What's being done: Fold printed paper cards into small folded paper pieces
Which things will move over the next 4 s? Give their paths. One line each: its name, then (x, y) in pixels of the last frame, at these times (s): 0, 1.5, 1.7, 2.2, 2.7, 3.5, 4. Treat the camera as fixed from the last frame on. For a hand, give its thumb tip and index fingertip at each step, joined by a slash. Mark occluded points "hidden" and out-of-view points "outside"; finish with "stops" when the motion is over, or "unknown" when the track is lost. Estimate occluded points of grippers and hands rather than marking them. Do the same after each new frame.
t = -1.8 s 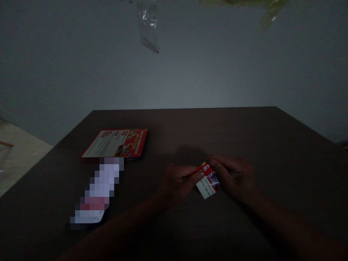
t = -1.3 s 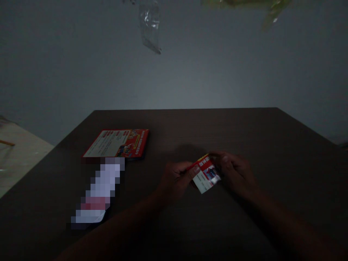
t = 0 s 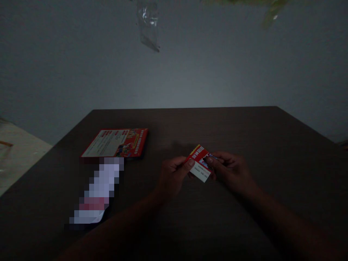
folded red and white printed paper: (201, 163) (202, 171) (203, 171) (193, 158) stops
left hand: (194, 162)/(197, 168) (206, 176)/(206, 184) (208, 176)/(210, 181) (196, 163)/(198, 171) (197, 163)/(200, 168) (195, 162)/(197, 168) (194, 160)/(196, 165)
right hand: (207, 160)/(203, 163) (207, 156)/(208, 168) (207, 156)/(206, 167) (207, 163)/(207, 177) (204, 164)/(208, 180) (205, 159)/(209, 176) (204, 155)/(205, 171)

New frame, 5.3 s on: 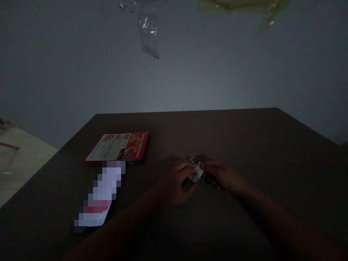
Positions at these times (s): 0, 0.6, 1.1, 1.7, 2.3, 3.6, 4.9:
left hand: (195, 186)/(200, 177) (191, 185)/(195, 175) (191, 185)/(194, 176) (191, 185)/(194, 176) (191, 185)/(194, 177) (191, 182)/(194, 176) (190, 186)/(193, 182)
right hand: (199, 163)/(204, 176) (196, 164)/(204, 176) (196, 164)/(203, 176) (195, 165)/(202, 176) (196, 165)/(202, 176) (196, 165)/(201, 177) (200, 175)/(207, 184)

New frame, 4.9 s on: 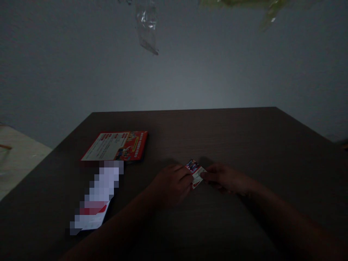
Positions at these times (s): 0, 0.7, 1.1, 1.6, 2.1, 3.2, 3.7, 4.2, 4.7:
folded red and white printed paper: (195, 174) (191, 177) (192, 176) (191, 178) (192, 180) (194, 183) stops
left hand: (190, 185)/(192, 181) (183, 184)/(184, 182) (182, 180)/(181, 179) (181, 178)/(180, 179) (182, 175)/(179, 177) (184, 176)/(180, 178) (185, 176)/(180, 178) (184, 177)/(184, 173) (183, 179)/(194, 169)
right hand: (200, 174)/(207, 183) (203, 187)/(198, 182) (205, 182)/(199, 178) (202, 179)/(198, 177) (199, 173)/(200, 177) stops

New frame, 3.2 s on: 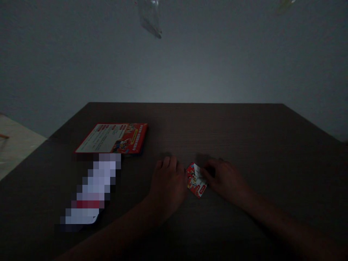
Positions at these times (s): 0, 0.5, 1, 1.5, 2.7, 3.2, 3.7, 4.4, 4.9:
left hand: (186, 172)/(181, 174) (187, 172)/(181, 174) (186, 173)/(185, 169) (185, 175)/(196, 165) (182, 176)/(196, 165) (193, 177)/(196, 166) (185, 176)/(195, 164) (181, 179)/(195, 165) (190, 174)/(195, 164)
right hand: (202, 170)/(204, 174) (202, 169)/(204, 174) (202, 170)/(205, 173) (202, 170)/(204, 173) (199, 174)/(196, 169) stops

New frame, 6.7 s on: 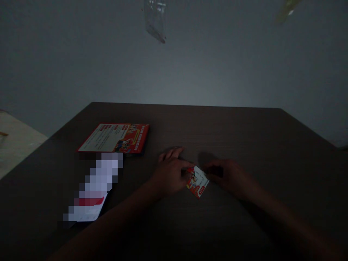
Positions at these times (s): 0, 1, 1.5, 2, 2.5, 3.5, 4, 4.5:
folded red and white printed paper: (197, 181) (198, 181) (198, 178) (196, 176) (199, 173) (201, 175) (208, 174) (210, 187)
left hand: (189, 174)/(196, 165) (194, 180)/(196, 167) (194, 174)/(198, 166) (192, 172)/(197, 165) (188, 182)/(199, 166) (197, 179)/(201, 174) (196, 189)/(205, 176) (200, 186)/(198, 188)
right hand: (210, 176)/(203, 173) (211, 179)/(209, 181) (213, 178)/(208, 177) (213, 176)/(206, 175) (214, 172)/(210, 171) (208, 177)/(203, 175) (216, 167)/(212, 162) (207, 171)/(203, 159)

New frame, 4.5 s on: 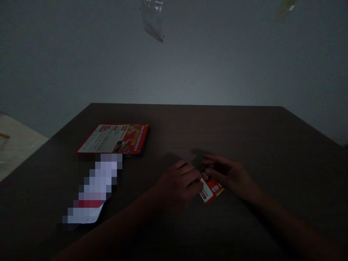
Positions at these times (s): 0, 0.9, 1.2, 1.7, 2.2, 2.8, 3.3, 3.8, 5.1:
folded red and white printed paper: (210, 188) (197, 176) (196, 175) (196, 174) (196, 172) (194, 169) (195, 170) stops
left hand: (200, 187)/(199, 189) (191, 180)/(192, 178) (190, 181)/(191, 179) (191, 181)/(196, 176) (191, 181)/(192, 178) (189, 178)/(186, 177) (187, 173)/(183, 175) (187, 171)/(182, 173) (189, 171)/(185, 173)
right hand: (207, 171)/(203, 159) (208, 184)/(201, 179) (207, 184)/(201, 179) (207, 184)/(199, 177) (207, 182)/(200, 178) (207, 180)/(200, 176) (206, 172)/(202, 171) (203, 169)/(201, 166) (204, 170)/(199, 169)

